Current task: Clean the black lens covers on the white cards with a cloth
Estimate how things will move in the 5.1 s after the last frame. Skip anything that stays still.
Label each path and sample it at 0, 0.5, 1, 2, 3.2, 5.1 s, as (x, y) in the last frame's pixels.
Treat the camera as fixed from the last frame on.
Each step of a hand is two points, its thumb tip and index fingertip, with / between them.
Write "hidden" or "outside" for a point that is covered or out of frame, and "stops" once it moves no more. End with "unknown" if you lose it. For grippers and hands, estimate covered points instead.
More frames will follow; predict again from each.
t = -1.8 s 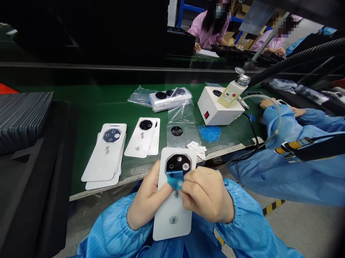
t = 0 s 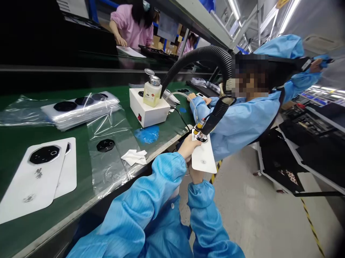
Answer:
white card with black octagonal lens cover: (203, 152) (180, 185) (70, 249) outside (51, 244) outside
small white cloth: (134, 157) (134, 157) (134, 157) (128, 156) (67, 227) hidden
left hand: (203, 135)/(204, 135) (188, 164)/(192, 164) (62, 225)/(55, 198) (53, 236)/(47, 212) (61, 230)/(45, 218) (55, 243)/(43, 214)

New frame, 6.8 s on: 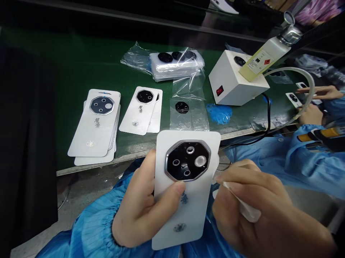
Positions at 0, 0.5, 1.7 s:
white card with black octagonal lens cover: (184, 188) (183, 184) (183, 164)
left hand: (181, 182)/(190, 153) (179, 175)/(187, 155) (179, 178)/(184, 158)

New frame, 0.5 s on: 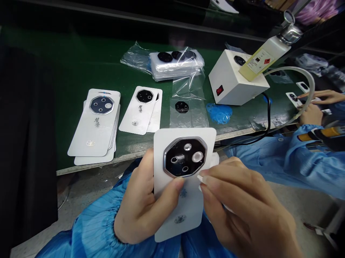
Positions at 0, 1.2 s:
white card with black octagonal lens cover: (182, 183) (182, 164)
right hand: (203, 187)/(198, 184) (192, 172)/(186, 171)

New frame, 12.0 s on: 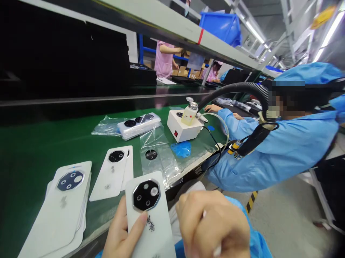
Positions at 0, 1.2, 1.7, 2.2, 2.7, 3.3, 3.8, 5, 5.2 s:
white card with black octagonal lens cover: (149, 222) (151, 206) (150, 200) (151, 201) (151, 202) (151, 202) (151, 203) (150, 220) (150, 210)
small white cloth: (217, 250) (163, 202) (162, 201) (163, 202) (163, 203) (164, 203) (163, 202) (164, 208) (160, 206)
left hand: (149, 202)/(142, 189) (150, 208)/(147, 199) (151, 207)/(149, 188) (150, 208)/(148, 191) (150, 209)/(150, 196) (150, 209)/(148, 194) (150, 208)/(149, 195) (149, 213)/(149, 200) (151, 214)/(149, 202)
right hand: outside (156, 199)/(153, 201) (155, 198)/(153, 201) (156, 197)/(154, 200) (156, 198)/(154, 201) (155, 199)/(155, 202) (156, 198)/(154, 201) (156, 206)/(152, 209) (151, 205)/(148, 208)

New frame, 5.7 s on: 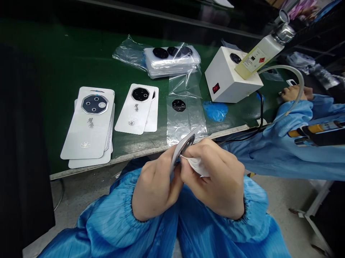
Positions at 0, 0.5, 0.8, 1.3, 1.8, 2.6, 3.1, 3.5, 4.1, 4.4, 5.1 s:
white card with black octagonal lens cover: (181, 154) (181, 160) (180, 160) (180, 156) (185, 179) (185, 191) (184, 188) (181, 168) (185, 160) (185, 158) (176, 192)
small white cloth: (197, 166) (202, 167) (197, 166) (196, 164) (234, 179) (241, 184) (226, 186) (207, 182) (203, 175) (201, 173) (253, 175)
left hand: (179, 167)/(183, 145) (180, 167)/(182, 147) (180, 167)/(184, 148) (180, 166)/(183, 145) (181, 174)/(186, 157) (179, 182)/(190, 149) (180, 184)/(193, 152) (180, 180)/(189, 154) (180, 174)/(189, 151) (178, 170)/(188, 150) (175, 180)/(176, 146)
right hand: (186, 156)/(183, 161) (190, 156)/(188, 161) (186, 156)/(183, 161) (188, 153)/(187, 162) (209, 168)/(212, 172) (214, 173)/(218, 174) (204, 175)/(208, 181) (188, 170)/(186, 175) (189, 164)/(189, 173) (187, 161)/(187, 169) (232, 166)/(231, 170)

